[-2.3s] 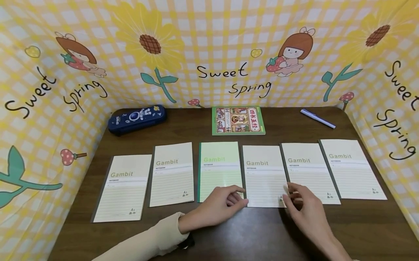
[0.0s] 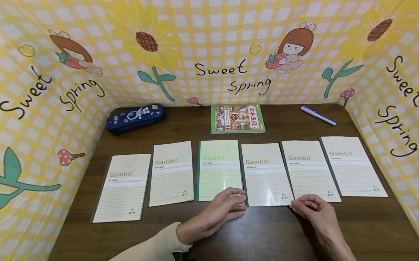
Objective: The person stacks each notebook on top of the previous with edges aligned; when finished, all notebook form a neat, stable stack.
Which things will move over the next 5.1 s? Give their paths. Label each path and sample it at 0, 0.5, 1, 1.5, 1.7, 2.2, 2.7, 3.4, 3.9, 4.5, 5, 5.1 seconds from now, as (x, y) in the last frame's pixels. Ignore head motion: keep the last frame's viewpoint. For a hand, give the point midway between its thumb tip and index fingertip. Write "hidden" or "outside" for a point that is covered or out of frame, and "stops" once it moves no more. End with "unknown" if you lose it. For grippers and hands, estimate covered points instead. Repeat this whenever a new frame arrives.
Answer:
cream Gambit notebook: (265, 174) (266, 175) (265, 175) (261, 171) (255, 170) (232, 168) (219, 169) stops
left hand: (238, 193) (236, 192) (238, 191) (233, 189) (227, 189) (205, 189) (192, 187) stops
right hand: (286, 198) (283, 199) (282, 198) (277, 197) (270, 196) (248, 192) (235, 193) (233, 192) (232, 192) (234, 189) (235, 183) (233, 180)

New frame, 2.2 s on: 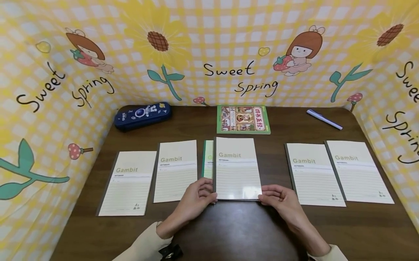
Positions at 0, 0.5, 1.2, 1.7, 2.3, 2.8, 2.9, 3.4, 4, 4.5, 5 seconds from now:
cream Gambit notebook: (236, 167) (222, 168) stops
cream Gambit notebook: (175, 170) (175, 170) (175, 170) (175, 170) (175, 170) (175, 170) (175, 170) (175, 170) (176, 170) (176, 175) (176, 180)
left hand: (210, 187) (197, 185) (197, 187) (198, 185) (201, 185) (200, 185) (200, 185) (179, 182) (164, 190) (169, 198) (170, 200)
right hand: (252, 192) (239, 193) (237, 192) (236, 192) (238, 189) (239, 183) (238, 180) (205, 188) (178, 206) (181, 212) (185, 216)

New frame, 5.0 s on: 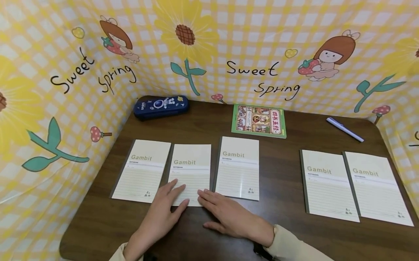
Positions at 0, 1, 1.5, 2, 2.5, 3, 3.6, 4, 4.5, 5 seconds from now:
cream Gambit notebook: (188, 174) (188, 174) (187, 178) (187, 183) (192, 176) (214, 167) (236, 165) stops
left hand: (181, 192) (166, 178) (162, 177) (159, 183) (164, 175) (186, 168) (209, 165) (212, 166) stops
right hand: (194, 209) (203, 199) (204, 196) (200, 198) (206, 193) (226, 186) (247, 183) stops

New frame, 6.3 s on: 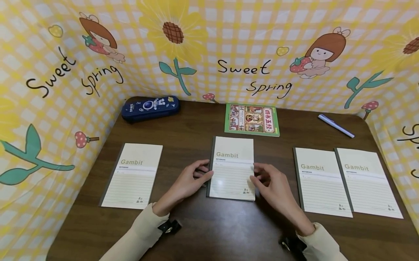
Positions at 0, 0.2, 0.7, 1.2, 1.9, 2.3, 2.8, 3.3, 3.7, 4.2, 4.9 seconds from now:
cream Gambit notebook: (132, 175) (132, 175) (132, 175) (132, 175) (133, 174) (135, 173) (154, 162) (159, 157) (160, 157) (161, 158) (157, 167)
left hand: (204, 166) (200, 166) (172, 164) (127, 169) (120, 191) (127, 194) (150, 188) (158, 185) (139, 169) (127, 166) (132, 177)
right hand: (244, 172) (233, 170) (199, 181) (173, 190) (140, 211) (145, 209) (164, 192) (171, 184) (169, 173) (174, 161) (172, 164)

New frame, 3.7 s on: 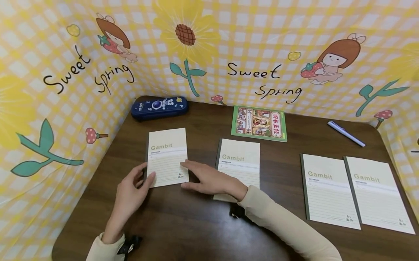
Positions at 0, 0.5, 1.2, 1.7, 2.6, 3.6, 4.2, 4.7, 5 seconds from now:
cream Gambit notebook: (167, 157) (167, 157) (164, 166) (185, 162) (233, 166) (237, 169) stops
left hand: (146, 167) (134, 164) (138, 175) (157, 170) (203, 172) (210, 172) (213, 164) (246, 173) (273, 188)
right hand: (175, 172) (181, 161) (178, 164) (200, 160) (245, 169) (249, 175) (257, 178) (286, 190) (307, 196)

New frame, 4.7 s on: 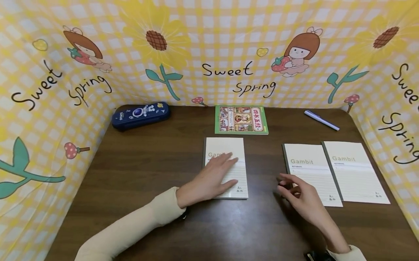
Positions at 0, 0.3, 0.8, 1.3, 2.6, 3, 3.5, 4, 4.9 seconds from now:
cream Gambit notebook: (311, 174) (311, 174) (311, 174) (311, 173) (293, 172) (293, 173) (293, 174) (297, 181) (270, 167)
left hand: (230, 169) (257, 180) (286, 202) (288, 208) (277, 196) (276, 170) (266, 165) (268, 170) (239, 161)
right hand: (270, 181) (290, 184) (310, 192) (309, 196) (292, 193) (306, 178) (310, 178) (304, 181) (280, 169)

